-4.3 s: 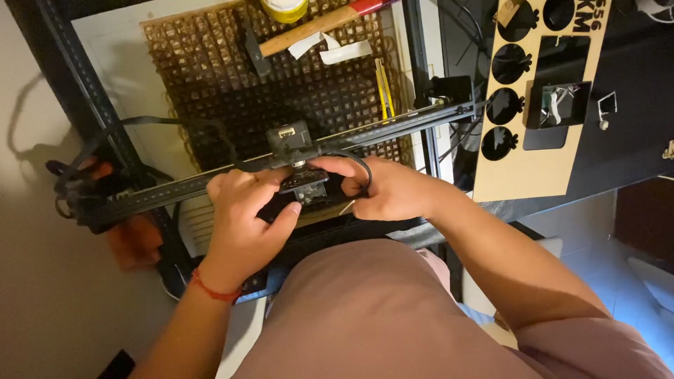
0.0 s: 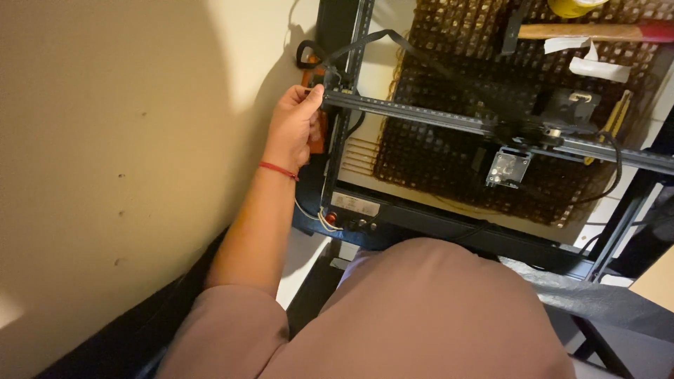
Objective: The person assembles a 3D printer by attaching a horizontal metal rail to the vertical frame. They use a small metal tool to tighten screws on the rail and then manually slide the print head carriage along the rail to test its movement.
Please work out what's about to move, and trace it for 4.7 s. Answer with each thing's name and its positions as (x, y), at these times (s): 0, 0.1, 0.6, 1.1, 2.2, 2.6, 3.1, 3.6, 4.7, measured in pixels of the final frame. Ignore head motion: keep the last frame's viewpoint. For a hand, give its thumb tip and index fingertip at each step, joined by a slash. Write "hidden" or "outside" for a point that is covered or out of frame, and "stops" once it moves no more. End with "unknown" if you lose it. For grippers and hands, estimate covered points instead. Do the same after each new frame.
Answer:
black metal gantry rail: (505, 131) (506, 130) (508, 133) (511, 133) (513, 137) (520, 134) stops
left hand: (321, 85)/(314, 101) (321, 86)/(313, 102) (306, 84)/(313, 107) (313, 86)/(320, 113) (312, 86)/(317, 96) (311, 85)/(315, 100) (312, 88)/(318, 106) (355, 127)/(358, 113) (504, 156)/(502, 147)

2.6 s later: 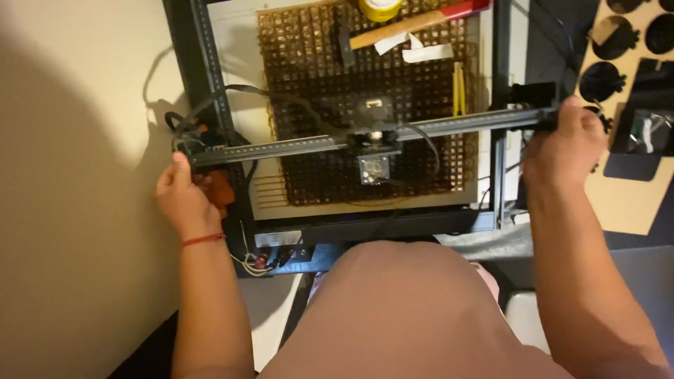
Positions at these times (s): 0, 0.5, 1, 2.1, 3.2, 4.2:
black metal gantry rail: (369, 137) (371, 138) (368, 138) (368, 138) (367, 142) (391, 139)
small silver hex key: hidden hidden hidden (445, 166) hidden (576, 116)
left hand: (177, 155)/(188, 166) (178, 158)/(192, 171) (219, 183)/(214, 172) (332, 173)/(353, 155) (502, 211)/(483, 226) (477, 159)/(523, 120)
right hand: (577, 99)/(572, 130) (577, 107)/(571, 137) (594, 123)/(601, 104) (437, 190)/(423, 179) (565, 108)/(566, 135) (560, 104)/(558, 123)

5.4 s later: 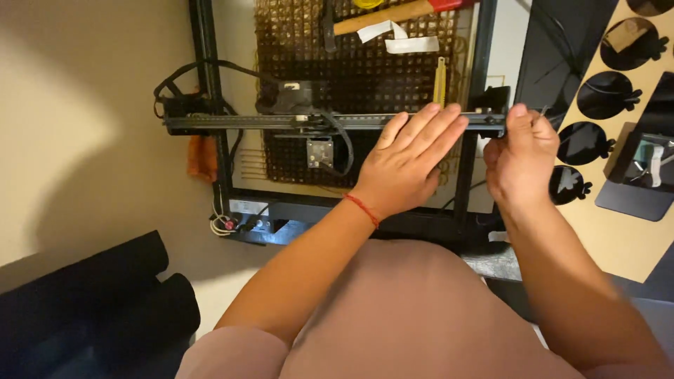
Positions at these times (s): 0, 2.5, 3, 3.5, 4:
black metal gantry rail: (335, 123) (311, 125) stops
left hand: (428, 160)/(463, 122) (166, 121)/(180, 128) (164, 121)/(177, 126) (164, 126)/(171, 127) (160, 123)/(171, 139)

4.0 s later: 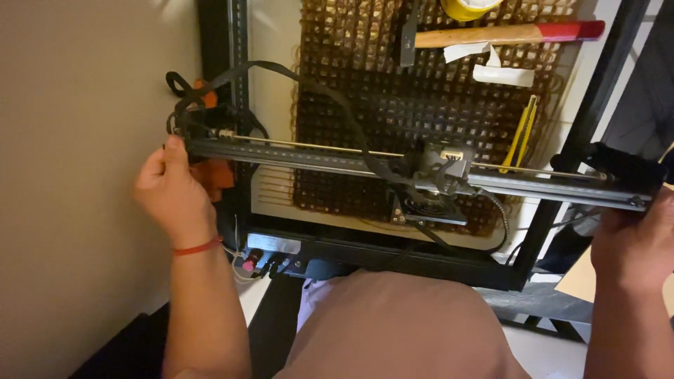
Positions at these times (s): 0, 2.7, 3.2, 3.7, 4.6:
left hand: (172, 139)/(189, 163) (185, 133)/(200, 152) (184, 135)/(200, 154) (178, 139)/(184, 153) (178, 136)/(187, 149)

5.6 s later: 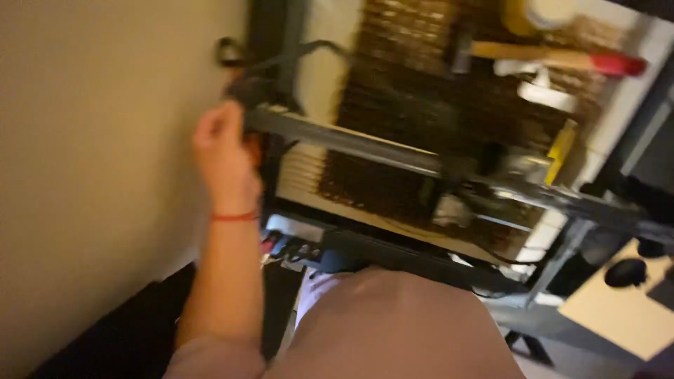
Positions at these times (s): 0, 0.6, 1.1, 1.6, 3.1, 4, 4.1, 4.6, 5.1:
black metal gantry rail: (448, 168) (400, 176) (418, 161) (437, 170) (425, 167) (430, 167) (431, 167) (437, 168) (460, 171)
small silver hex key: hidden (332, 81) (625, 249) (597, 224) hidden (659, 239) outside hidden hidden
left hand: (231, 103)/(233, 109) (249, 101)/(261, 118) (239, 101)/(244, 119) (229, 107)/(235, 112) (232, 109)/(239, 124) (235, 111)/(241, 122) (235, 110)/(242, 126) (236, 112)/(245, 95) (276, 105)/(301, 83)

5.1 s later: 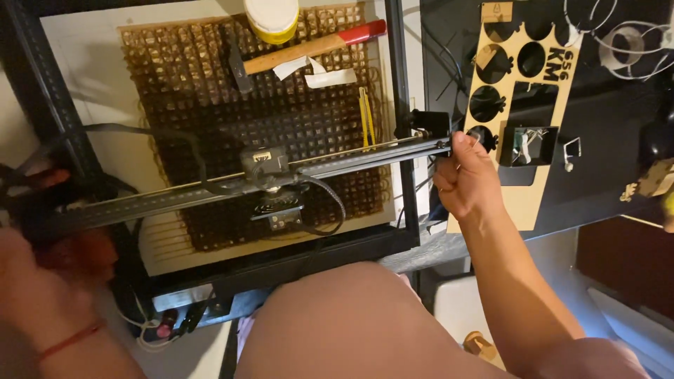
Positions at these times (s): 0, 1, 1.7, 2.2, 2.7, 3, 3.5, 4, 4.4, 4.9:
black metal gantry rail: (253, 183) (268, 178) (290, 160) (243, 187) (125, 280) (108, 284) (54, 272) (35, 269) (35, 269) (111, 282)
left hand: (7, 222)/(55, 180) outside/(17, 236) (11, 215)/(35, 222) (0, 230)/(38, 250) outside/(26, 271) outside/(20, 276) outside/(18, 276) outside outside outside
right hand: (459, 137)/(465, 148) (465, 129)/(469, 153) (483, 162)/(487, 174) (436, 173)/(435, 167) unknown

